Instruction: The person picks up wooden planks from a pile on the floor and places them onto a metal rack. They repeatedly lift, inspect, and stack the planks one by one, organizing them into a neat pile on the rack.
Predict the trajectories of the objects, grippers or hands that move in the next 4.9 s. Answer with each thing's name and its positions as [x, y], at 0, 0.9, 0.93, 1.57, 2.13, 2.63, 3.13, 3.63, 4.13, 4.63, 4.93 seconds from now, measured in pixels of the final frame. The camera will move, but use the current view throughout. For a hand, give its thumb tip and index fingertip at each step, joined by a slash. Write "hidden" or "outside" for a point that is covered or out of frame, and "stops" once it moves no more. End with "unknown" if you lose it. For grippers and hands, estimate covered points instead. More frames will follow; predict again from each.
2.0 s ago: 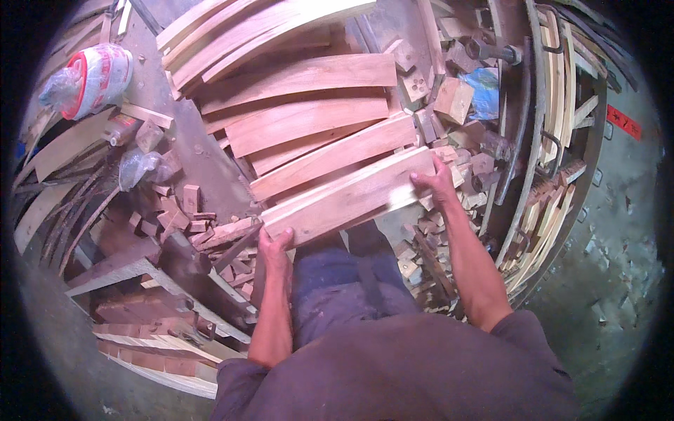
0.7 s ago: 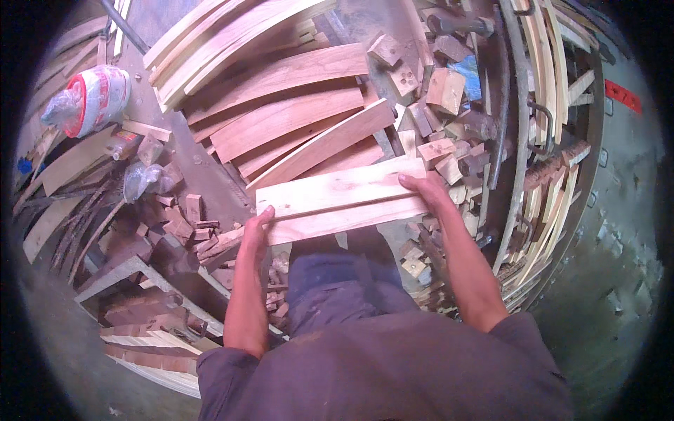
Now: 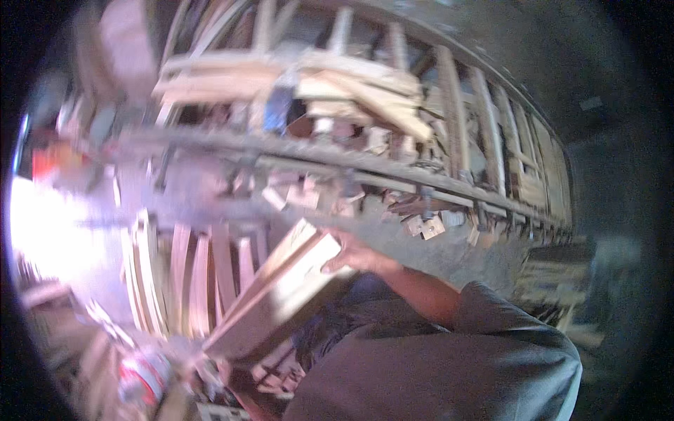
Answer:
narrow knotty wooden plank: [276, 298] [491, 256] [495, 254] [538, 254] [554, 208] [538, 183] [536, 184] [559, 186] [564, 177] [551, 156] [538, 146]
wide pale wooden plank: [265, 280] [485, 247] [488, 246] [525, 261] [542, 216] [529, 195] stops
left hand: [231, 348]/[225, 338] [462, 220]/[442, 206] [468, 218]/[448, 202] [540, 226]/[525, 213] [544, 188]/[533, 185] [523, 172]/[514, 170] [522, 175]/[511, 168] [544, 184]/[533, 173] [551, 176]/[542, 159] [538, 157]/[526, 142] [527, 149]/[518, 134]
right hand: [328, 272]/[320, 233] [507, 286]/[507, 273] [508, 287]/[508, 274] [534, 277]/[531, 272] [556, 220]/[557, 218] [546, 190]/[544, 187] [541, 197]/[542, 190] [561, 194]/[568, 186] [562, 186]/[568, 178] [552, 169]/[557, 158] [540, 158]/[542, 149]

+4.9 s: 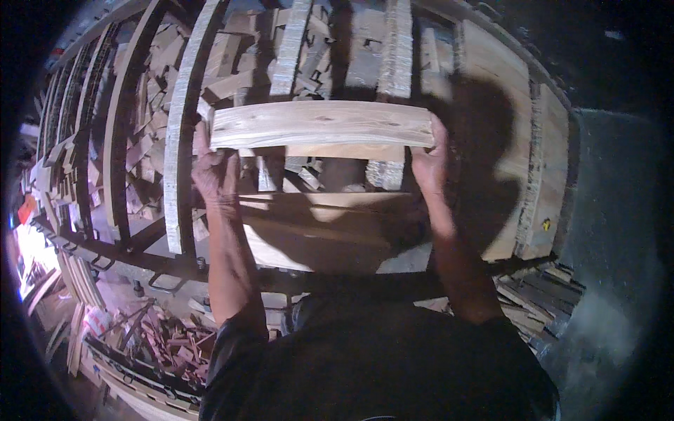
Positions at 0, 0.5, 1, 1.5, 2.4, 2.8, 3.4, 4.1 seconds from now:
narrow knotty wooden plank: [322, 124] [301, 77] [277, 52] [353, 57] [340, 59] stops
thin tan wooden slat: [324, 152] [324, 152] [324, 152] [324, 152] [310, 148] [322, 152] [386, 137] [492, 181]
left hand: [226, 160]/[203, 121] [247, 92]/[245, 73] [291, 83]/[286, 54] [361, 76]/[374, 48] [222, 175]/[205, 164] [227, 150]/[218, 139] [298, 269]/[305, 237] [300, 252]/[316, 234]
right hand: [414, 143]/[430, 114] [398, 125]/[418, 95] [359, 161]/[370, 135] [355, 174]/[355, 141] [374, 154]/[376, 134] [381, 177]/[373, 171] [416, 180]/[389, 188] [479, 217]/[471, 208]

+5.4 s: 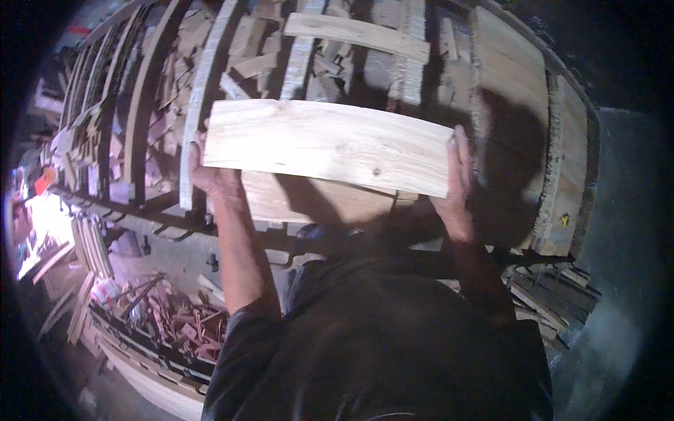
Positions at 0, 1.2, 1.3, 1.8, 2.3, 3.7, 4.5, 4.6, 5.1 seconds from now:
narrow knotty wooden plank: [358, 35] [358, 35] [358, 35] [361, 26] outside hidden hidden hidden outside
wide pale wooden plank: [332, 142] [350, 66] [350, 66] [355, 58] [368, 7] hidden hidden hidden outside
brown grained wooden plank: [314, 200] [314, 200] [314, 200] [314, 200] [314, 200] [314, 200] [316, 197] [320, 198] [339, 201]
left hand: [194, 145]/[202, 133] [289, 89]/[279, 90] [294, 88]/[283, 94] [293, 93]/[284, 100] [291, 97]/[280, 98] [296, 89]/[287, 95] [244, 186]/[237, 170] [245, 184]/[240, 170] [225, 189]/[211, 169]
right hand: [429, 166]/[449, 138] [407, 112]/[413, 95] [379, 124]/[381, 109] [359, 71]/[353, 74] [374, 18]/[373, 19] [400, 139]/[401, 132] [390, 219]/[393, 202] [391, 222]/[395, 207] [442, 203]/[463, 188]

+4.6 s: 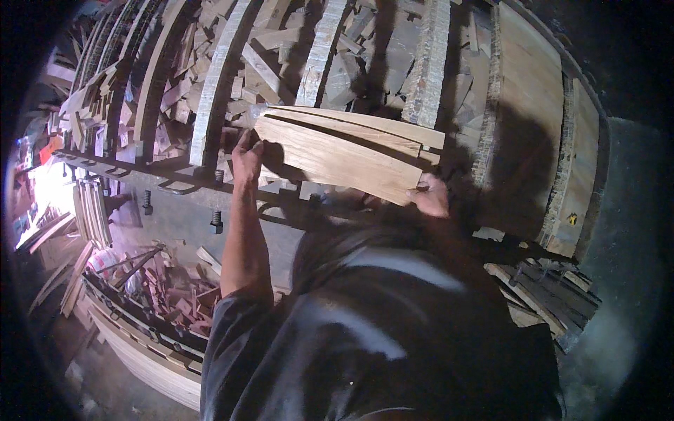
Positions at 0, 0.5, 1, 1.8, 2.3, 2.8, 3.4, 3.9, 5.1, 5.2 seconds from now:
brown grained wooden plank: [339, 159] [367, 146] [363, 115] [400, 39] outside stops
light grained wooden plank: [350, 135] [350, 135] [350, 135] [350, 135] [350, 135] [350, 135] [341, 143] [332, 141] [350, 101] [351, 100]
left hand: [261, 141]/[256, 128] [244, 135]/[229, 119] [241, 126]/[227, 109] [328, 74]/[302, 59] [326, 80]/[301, 64] [329, 78]/[304, 62] [251, 102]/[246, 99] [255, 133]/[240, 117] [269, 98]/[265, 82] [263, 94]/[266, 80]
right hand: [407, 194]/[412, 180] [465, 167]/[487, 151] [460, 155]/[453, 137] [417, 43]/[415, 41] outside [403, 5]/[402, 2] [434, 153]/[437, 144] [411, 157]/[414, 161] [445, 117]/[449, 114] [445, 116]/[448, 115]

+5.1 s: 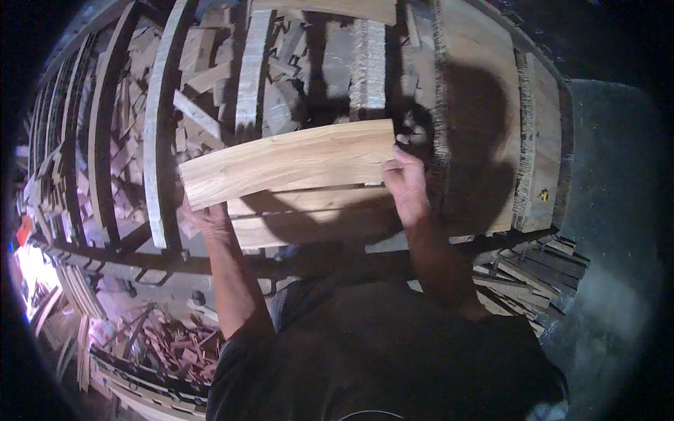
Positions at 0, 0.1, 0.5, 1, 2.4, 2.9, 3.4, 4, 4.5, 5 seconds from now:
light grained wooden plank: [290, 158] [291, 154] [308, 87] [310, 79] hidden [322, 18] stops
bundle of narrow wooden slats: [311, 214] [311, 214] [311, 214] [311, 214] [311, 214] [302, 208] [300, 205] [303, 218] [297, 221] [266, 246]
left hand: [207, 179]/[199, 160] [200, 172]/[200, 153] [220, 116]/[215, 108] [232, 120]/[235, 133] [203, 201]/[199, 190] [213, 205]/[209, 191] [204, 203]/[205, 192] [224, 215]/[228, 207] [270, 229]/[277, 222] [291, 224]/[300, 212]
right hand: [395, 146]/[399, 141] [395, 144]/[398, 140] [384, 118]/[381, 115] [311, 90]/[308, 91] [401, 183]/[403, 178] [393, 187]/[394, 182] [394, 172]/[393, 165] [377, 198]/[389, 182] [325, 207]/[327, 176] [334, 230]/[320, 205]

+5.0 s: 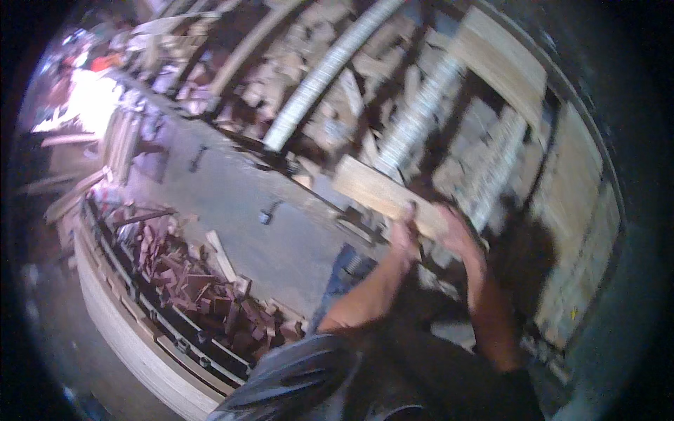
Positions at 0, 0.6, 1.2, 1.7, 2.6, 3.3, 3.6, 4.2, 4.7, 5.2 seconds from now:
bundle of narrow wooden slats: [392, 200] [363, 222] [180, 197] [132, 140] [136, 45] [151, 25] stops
smooth pinkish wooden plank: hidden hidden [121, 135] [121, 135] [121, 135] [121, 135] [121, 135] [123, 133] [107, 126] [117, 42]
left hand: [411, 202]/[416, 201] [347, 215]/[363, 198] [177, 215]/[182, 196] [138, 201]/[145, 197] [139, 190]/[142, 192] [122, 162]/[125, 167] [121, 171]/[124, 177] [121, 138]/[120, 129] [106, 131]/[104, 121] [117, 156]/[113, 162]
right hand: [437, 230]/[437, 204] [382, 300]/[409, 235] [179, 252]/[184, 215] [122, 167]/[132, 144] [123, 57]/[136, 38] [148, 33]/[150, 24] [114, 100]/[113, 97] [120, 123]/[122, 121] [110, 117]/[106, 119] [124, 49]/[123, 36]

